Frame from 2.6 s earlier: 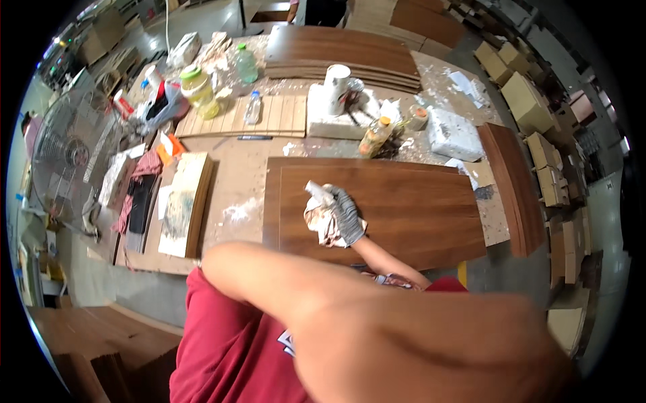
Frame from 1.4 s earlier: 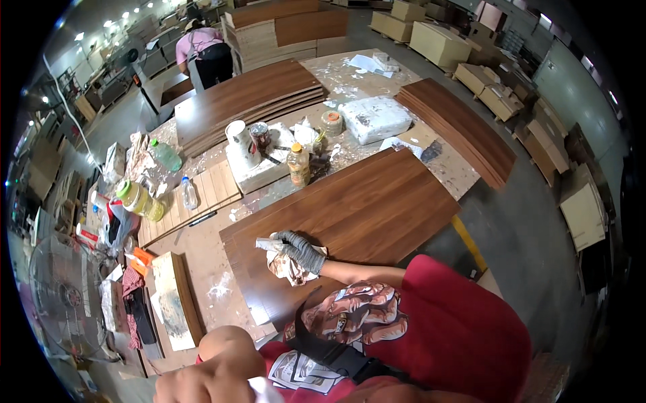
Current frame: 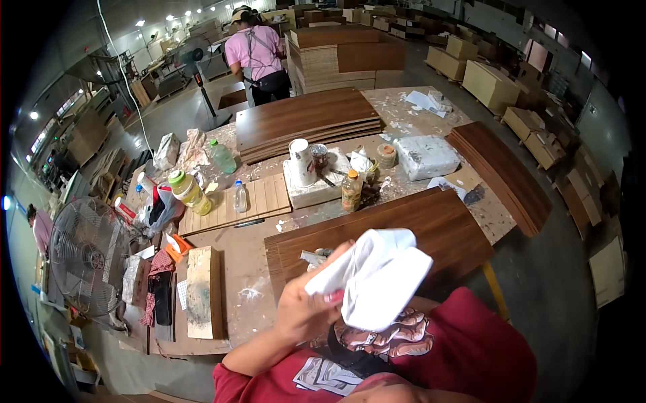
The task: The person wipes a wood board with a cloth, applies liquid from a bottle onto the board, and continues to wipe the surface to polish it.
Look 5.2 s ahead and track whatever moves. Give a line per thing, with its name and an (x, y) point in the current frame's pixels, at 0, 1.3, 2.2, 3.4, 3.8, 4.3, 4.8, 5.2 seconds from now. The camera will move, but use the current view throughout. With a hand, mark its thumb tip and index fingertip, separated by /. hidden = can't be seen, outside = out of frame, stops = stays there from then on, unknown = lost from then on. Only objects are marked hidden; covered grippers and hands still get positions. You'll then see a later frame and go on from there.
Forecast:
white tissue: (378, 274) (413, 348) (444, 363) (398, 333) (422, 361) (404, 349) (440, 357) (446, 370)
left hand: (340, 296)/(343, 247) (284, 402)/outside (378, 371)/(380, 377) (291, 364)/(297, 336) outside (313, 387)/(332, 393) (341, 388)/(379, 376) (351, 364)/(402, 379)
right hand: (321, 260)/(316, 254) (329, 258)/(324, 250) (328, 253)/(326, 265) (325, 260)/(321, 253) stops

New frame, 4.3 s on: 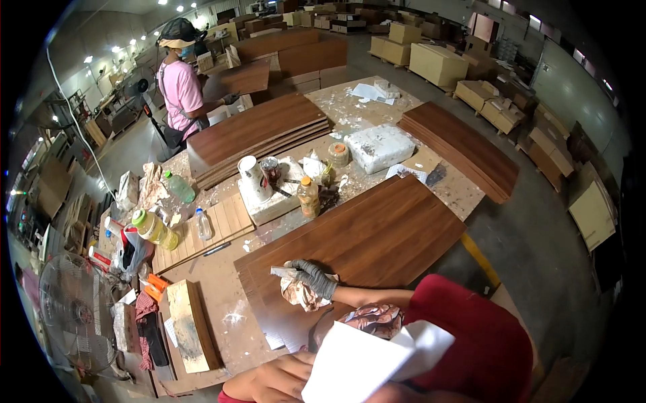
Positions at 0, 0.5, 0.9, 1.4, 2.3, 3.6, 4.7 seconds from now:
white tissue: (368, 361) (405, 366) (413, 378) (365, 380) (261, 326) (346, 332) (399, 372)
left hand: outside outside/(346, 391) (313, 385)/(375, 389) (309, 392)/(340, 383) (263, 354)/(271, 333) (308, 361)/(319, 345) outside/(345, 402)

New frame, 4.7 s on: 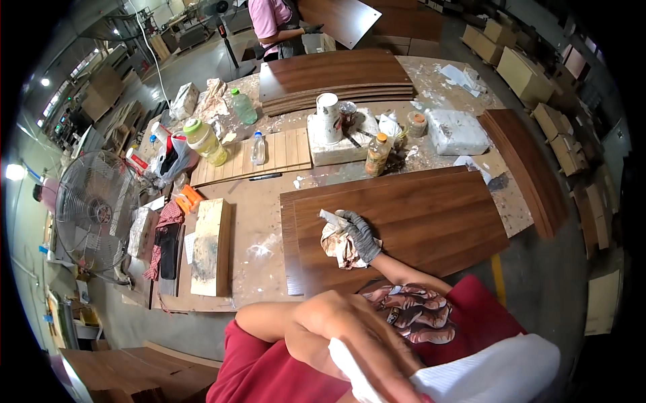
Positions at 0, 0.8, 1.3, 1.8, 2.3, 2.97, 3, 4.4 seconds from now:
white tissue: (474, 373) (430, 365) (370, 226) (362, 216) (346, 194) hidden hidden hidden
crumpled stained cloth: (341, 245) (340, 246) (352, 263) (350, 261) (338, 244) stops
left hand: (358, 391)/(402, 396) (349, 360)/(388, 362) (339, 226)/(355, 217) (351, 242)/(356, 201) (330, 213)/(340, 198) outside outside (304, 376)/(326, 376)
right hand: (341, 222)/(337, 213) (341, 213)/(322, 214) (342, 219)/(331, 213) stops

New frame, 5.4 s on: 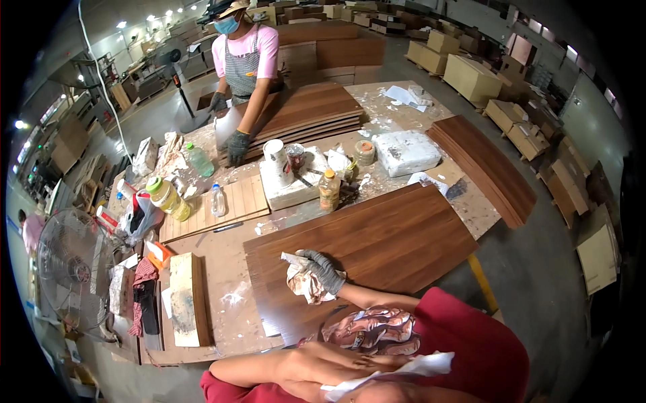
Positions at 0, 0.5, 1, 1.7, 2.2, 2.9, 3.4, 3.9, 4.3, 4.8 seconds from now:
white tissue: (404, 370) (410, 377) (377, 374) (306, 289) (423, 374) (343, 384) (347, 376) (421, 364) (331, 245) (292, 277)
crumpled stained cloth: (308, 281) (307, 283) (306, 283) (303, 267) (308, 280) (307, 282) (306, 283) (309, 280) (318, 292) (314, 286)
left hand: (315, 389)/(353, 380) (320, 398)/(365, 386) outside/(301, 392) (265, 294)/(285, 288) (221, 375)/(242, 354) (265, 389)/(282, 384) (275, 388)/(287, 383) (353, 374)/(370, 360) (312, 256)/(327, 245) (273, 272)/(288, 259)

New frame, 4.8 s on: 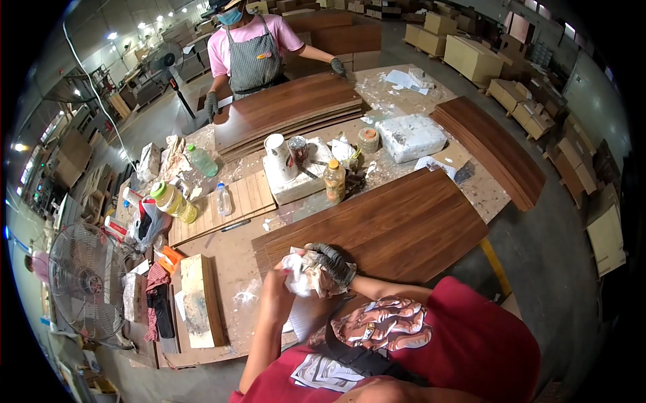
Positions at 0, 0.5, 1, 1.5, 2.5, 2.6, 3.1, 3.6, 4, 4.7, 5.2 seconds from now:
white tissue: (301, 274) (232, 307) (208, 364) hidden hidden hidden hidden hidden (273, 374) hidden hidden
crumpled stained cloth: (325, 280) (318, 274) (323, 273) (330, 265) (335, 264) (335, 264) (334, 265) (330, 266) stops
small flat whitish scraper: (304, 251) (304, 251) (309, 246) (314, 239) (319, 238) (319, 238) (318, 239) (315, 240) (316, 240) (316, 242) (318, 235)
left hand: (282, 270)/(296, 256) (230, 302)/(243, 313) (198, 364)/(205, 361) (246, 402)/(247, 402) (265, 384)/(275, 386) (269, 392)/(278, 393) (297, 402)/(302, 402) (273, 400)/(278, 401) (259, 379)/(266, 375) (308, 365)/(309, 362) (303, 290)/(307, 296)
right hand: (312, 255)/(305, 246) (314, 255)/(308, 246) (319, 249)/(314, 244) (323, 241)/(318, 237) stops

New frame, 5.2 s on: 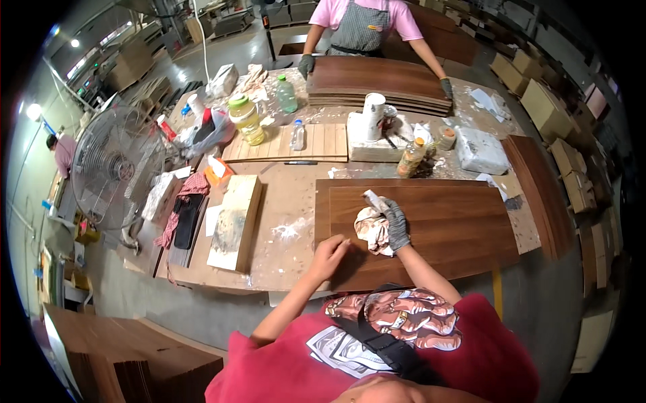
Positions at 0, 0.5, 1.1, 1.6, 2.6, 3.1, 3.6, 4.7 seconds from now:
crumpled stained cloth: (372, 230) (372, 231) (369, 231) (369, 229) (369, 227) (370, 226) (372, 225) (387, 233)
small flat whitish scraper: (374, 199) (374, 200) (371, 201) (370, 200) (373, 198) (372, 196) (375, 195) (392, 187)
left hand: (346, 243)/(345, 251) (358, 250)/(352, 254) (354, 250)/(347, 256) (352, 249)/(346, 255) (353, 248)/(347, 254) (353, 248)/(347, 253) (355, 245)/(349, 251) (383, 253)/(390, 238)
right hand: (382, 206)/(377, 201) (383, 207)/(379, 200) (381, 208)/(377, 201) (379, 207)/(376, 199) (380, 205)/(378, 197) (381, 204)/(377, 197) (385, 202)/(381, 196) (400, 190)/(398, 184)

